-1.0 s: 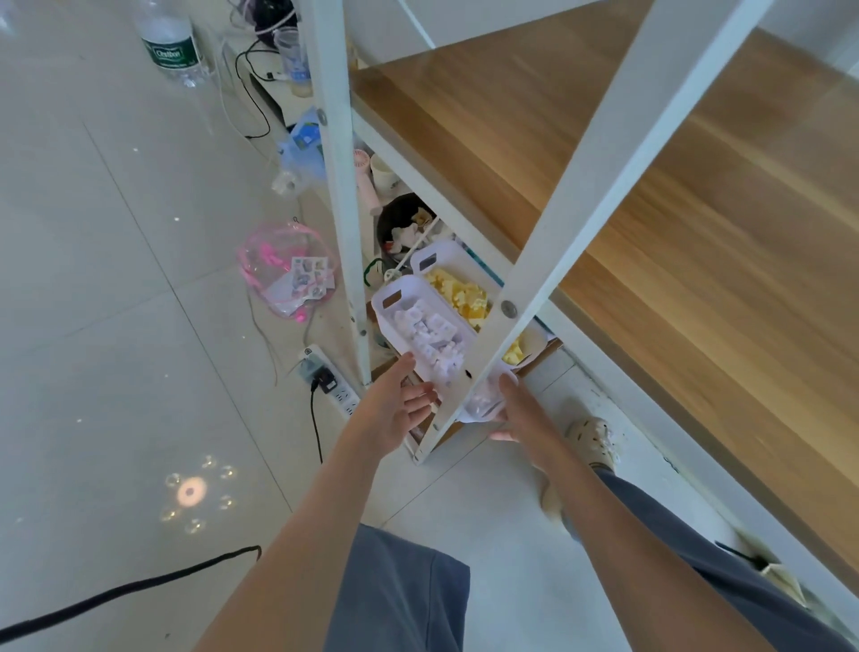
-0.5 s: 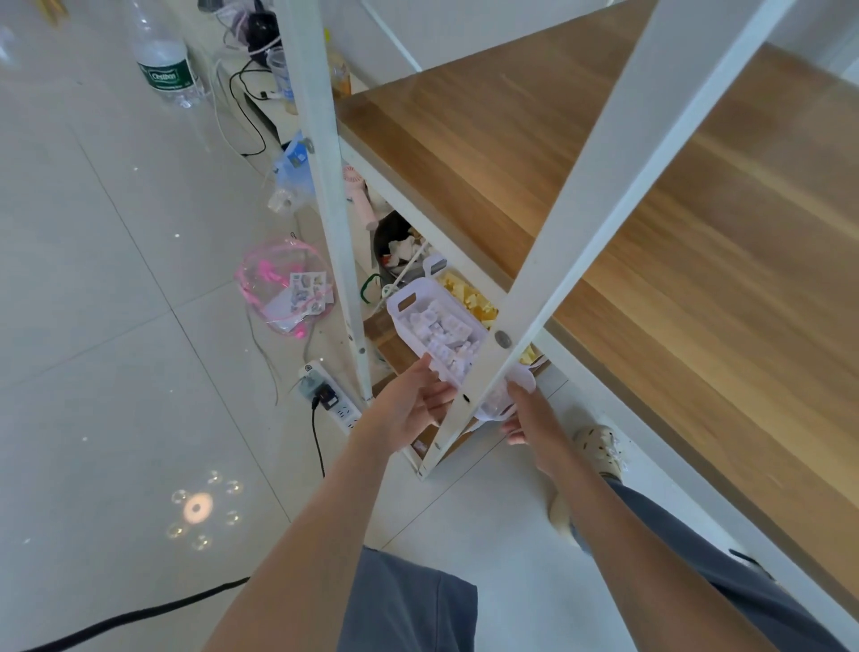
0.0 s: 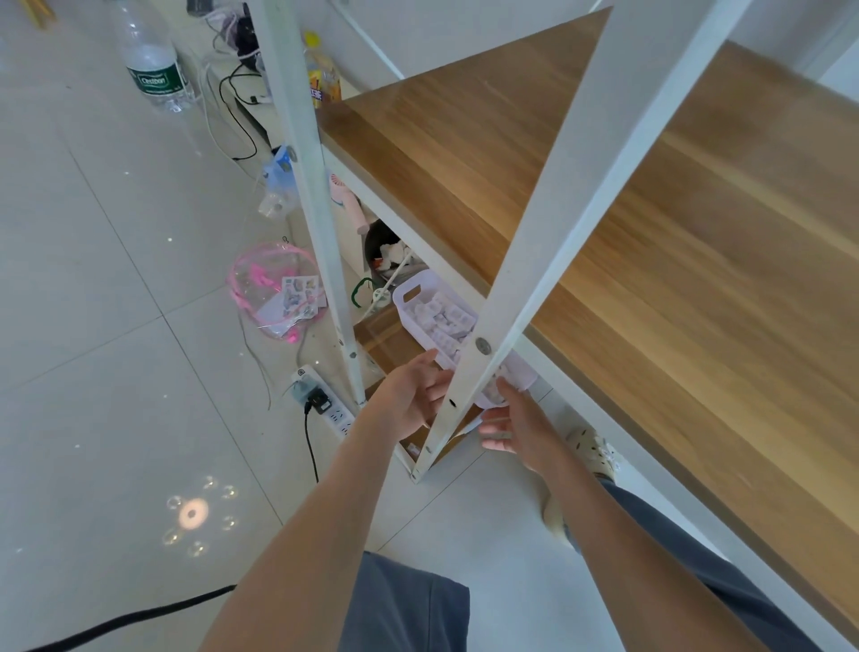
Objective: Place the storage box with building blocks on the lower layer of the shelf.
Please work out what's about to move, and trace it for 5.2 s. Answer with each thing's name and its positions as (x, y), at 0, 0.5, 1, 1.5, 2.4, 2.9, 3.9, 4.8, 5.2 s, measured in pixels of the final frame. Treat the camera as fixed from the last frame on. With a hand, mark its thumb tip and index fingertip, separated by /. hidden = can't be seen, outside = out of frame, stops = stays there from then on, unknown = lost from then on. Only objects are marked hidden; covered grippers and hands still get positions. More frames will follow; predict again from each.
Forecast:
left hand: (437, 377)/(437, 363) (424, 404)/(433, 401) (567, 511)/(578, 504) outside unknown
right hand: (501, 394)/(488, 412) (461, 422)/(446, 425) (566, 591)/(556, 519) outside unknown

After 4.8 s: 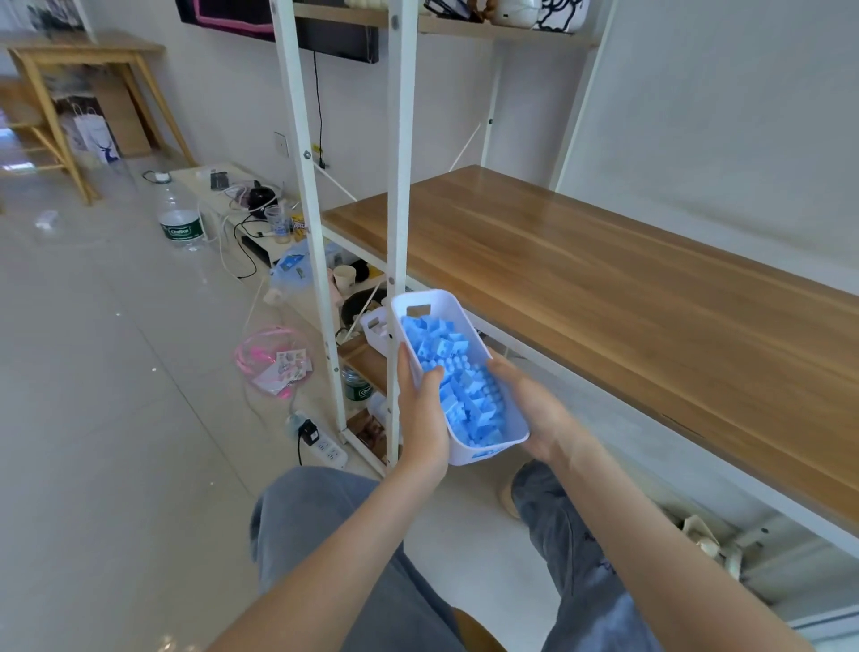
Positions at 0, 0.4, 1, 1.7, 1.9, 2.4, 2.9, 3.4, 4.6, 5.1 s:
storage box of blue blocks: (456, 378) (450, 400) (337, 378) (314, 348) (325, 344) (334, 347) (335, 350) (345, 350) (365, 346) (374, 343)
left hand: (441, 365)/(417, 338) (433, 386)/(422, 379) (321, 384)/(322, 385) (323, 365)/(290, 376) (339, 363)/(313, 370) (352, 367)/(335, 375) (349, 359)/(321, 381) (370, 367)/(330, 374) (392, 366)/(360, 373) (376, 363)/(347, 354)
right hand: (482, 359)/(464, 357) (474, 388)/(463, 381) (376, 376)/(368, 372) (347, 378)/(347, 374) (342, 376)/(344, 372) (353, 388)/(356, 378) (352, 377)/(346, 378) (410, 368)/(402, 365) (412, 373)/(410, 379) (427, 392)/(420, 389)

